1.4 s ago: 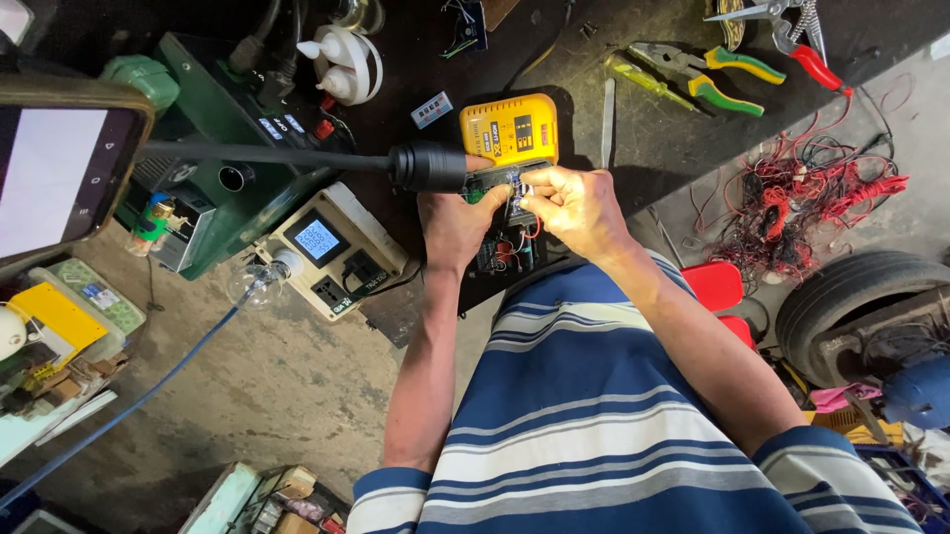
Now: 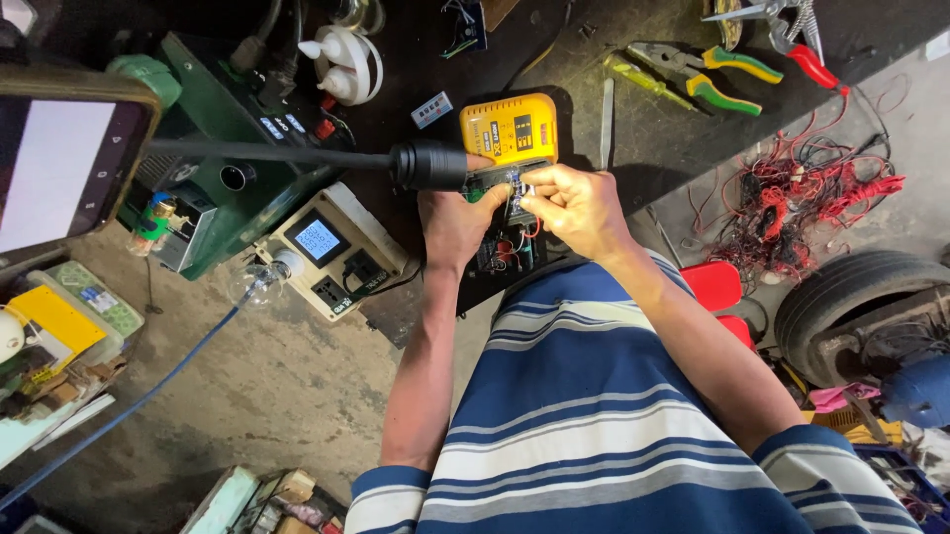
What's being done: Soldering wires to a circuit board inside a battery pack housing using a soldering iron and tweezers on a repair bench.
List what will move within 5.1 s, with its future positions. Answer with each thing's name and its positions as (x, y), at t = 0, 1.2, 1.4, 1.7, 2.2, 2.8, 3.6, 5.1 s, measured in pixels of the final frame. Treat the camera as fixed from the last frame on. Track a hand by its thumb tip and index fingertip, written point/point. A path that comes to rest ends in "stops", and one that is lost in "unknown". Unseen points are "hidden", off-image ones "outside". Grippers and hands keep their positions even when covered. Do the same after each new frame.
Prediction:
small white component with wire leads: (525, 190) (647, 113) stops
left hand: (518, 192)/(497, 164) (516, 199)/(498, 163) (511, 197)/(485, 164) (493, 201)/(460, 175) (491, 206)/(459, 194) (487, 195)/(465, 193) (478, 201)/(468, 190) (513, 200)/(481, 165)
right hand: (528, 201)/(523, 178) (581, 165)/(587, 158) (585, 168)/(588, 155) (585, 170)/(582, 154) (562, 179)/(557, 168) (551, 189)/(551, 172) (539, 195)/(556, 168) (527, 188)/(558, 169)

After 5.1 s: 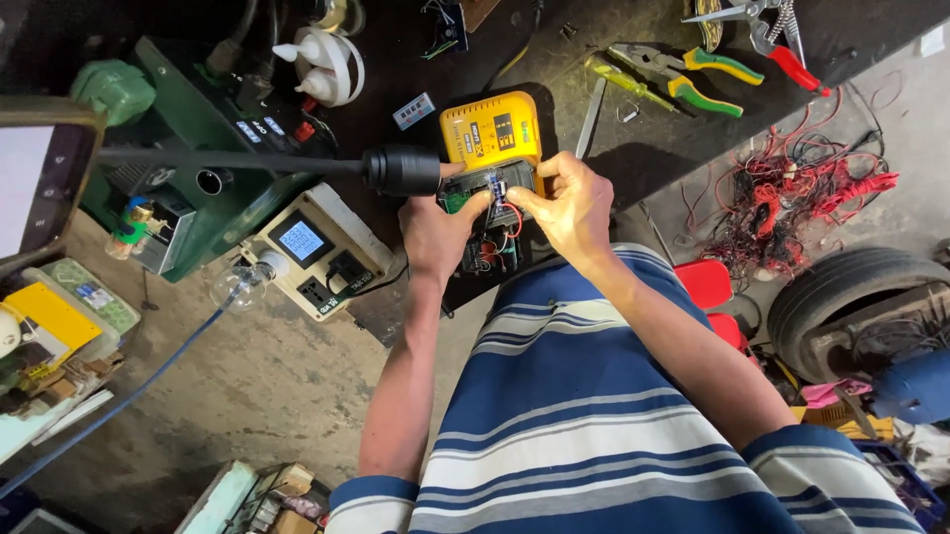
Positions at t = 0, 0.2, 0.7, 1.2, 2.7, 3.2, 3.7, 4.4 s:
black battery pack housing with circuit board: (493, 188) (494, 186) (493, 182) (494, 182) (488, 184) (484, 189) (465, 193) (462, 211)
yellow battery charger: (491, 131) (492, 130) (493, 128) (493, 127) (487, 129) (484, 133) (472, 135) (479, 146)
left hand: (493, 202)/(461, 167) (496, 196)/(464, 163) (498, 199)/(460, 169) (499, 197)/(459, 170) (499, 198)/(457, 169) (490, 200)/(448, 167) (443, 198)/(435, 186) (437, 200)/(425, 175)
right hand: (506, 190)/(536, 171) (511, 193)/(536, 179) (515, 190)/(535, 178) (518, 190)/(537, 183) (512, 192)/(525, 186) (507, 193)/(523, 190) (488, 195)/(509, 182) (509, 214)/(537, 152)

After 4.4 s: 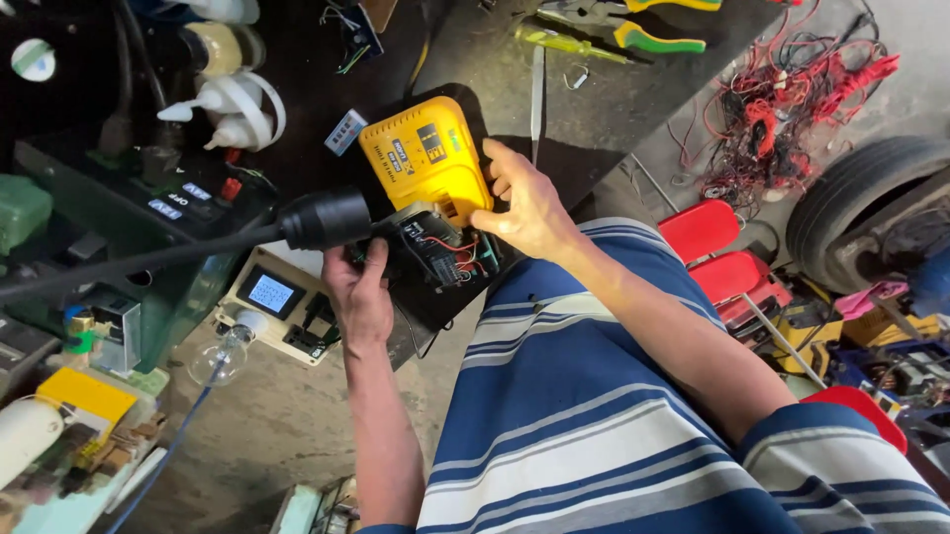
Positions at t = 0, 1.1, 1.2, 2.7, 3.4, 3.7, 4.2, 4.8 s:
black battery pack housing with circuit board: (416, 237) (426, 211) (428, 205) (436, 197) (439, 199) (440, 198) (437, 202) (423, 211)
small white component with wire leads: (579, 77) (579, 77) (579, 77) (579, 77) (579, 77) (579, 77) (528, 148) (470, 228)
left hand: (385, 233)/(366, 209) (418, 223)/(376, 212) (427, 225)/(386, 225) (435, 206)/(381, 201) (431, 201)/(396, 218) (441, 207)/(402, 223) (423, 220)/(389, 204) (461, 246)/(461, 239)
right hand: (473, 221)/(487, 147) (457, 212)/(468, 146) (462, 207)/(466, 142) (459, 196)/(469, 171) (449, 203)/(475, 184) (535, 145)/(540, 139) (580, 90)/(577, 95) (464, 233)/(463, 228)

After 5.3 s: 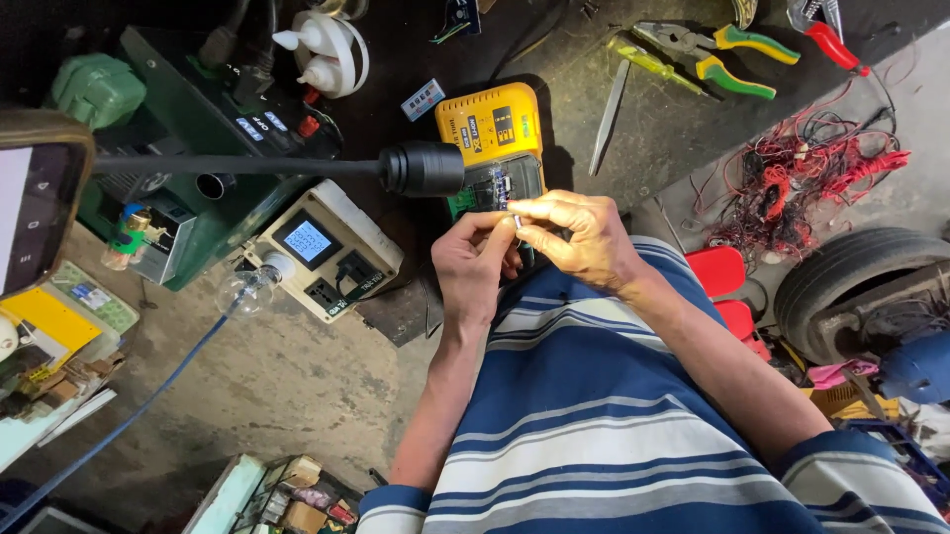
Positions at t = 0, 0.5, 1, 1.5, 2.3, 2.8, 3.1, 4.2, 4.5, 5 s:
small white component with wire leads: (517, 221) (517, 220) (520, 223) (519, 192) (511, 192) stops
left hand: (511, 225)/(512, 217) (511, 224)/(513, 210) (513, 222)/(517, 213) (491, 203)/(475, 162) (506, 203)/(484, 162) (505, 200)/(483, 166) (508, 198)/(486, 164) (499, 197)/(484, 165) stops
right hand: (513, 228)/(510, 207) (517, 226)/(509, 210) (516, 236)/(510, 213) (523, 199)/(516, 180) (520, 199)/(509, 183) (520, 196)/(510, 168) (519, 192)/(504, 177) (515, 201)/(509, 190) (513, 198)/(507, 188) (519, 193)/(512, 185)

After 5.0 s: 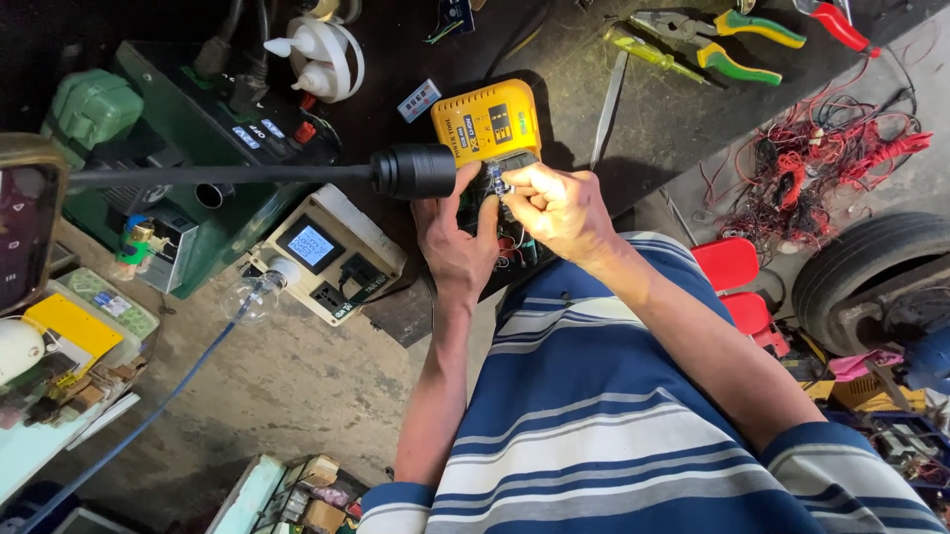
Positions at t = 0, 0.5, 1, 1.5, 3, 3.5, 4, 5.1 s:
black battery pack housing with circuit board: (494, 178) (492, 179) (494, 179) (493, 178) (488, 198) (488, 198) (488, 198) (490, 189)
small white component with wire leads: (506, 188) (503, 187) (505, 188) (505, 187) (647, 125) stops
left hand: (494, 196)/(478, 164) (494, 196)/(477, 163) (495, 196)/(478, 163) (493, 194)/(476, 161) (494, 318)/(489, 323) (495, 329)/(494, 329) (494, 229)/(413, 213) (509, 197)/(433, 184)
right hand: (515, 192)/(508, 185) (511, 193)/(504, 186) (512, 193)/(501, 181) (512, 194)/(501, 182) (637, 131)/(643, 115) (638, 132)/(644, 115) (640, 129)/(669, 98) (520, 188)/(533, 138)

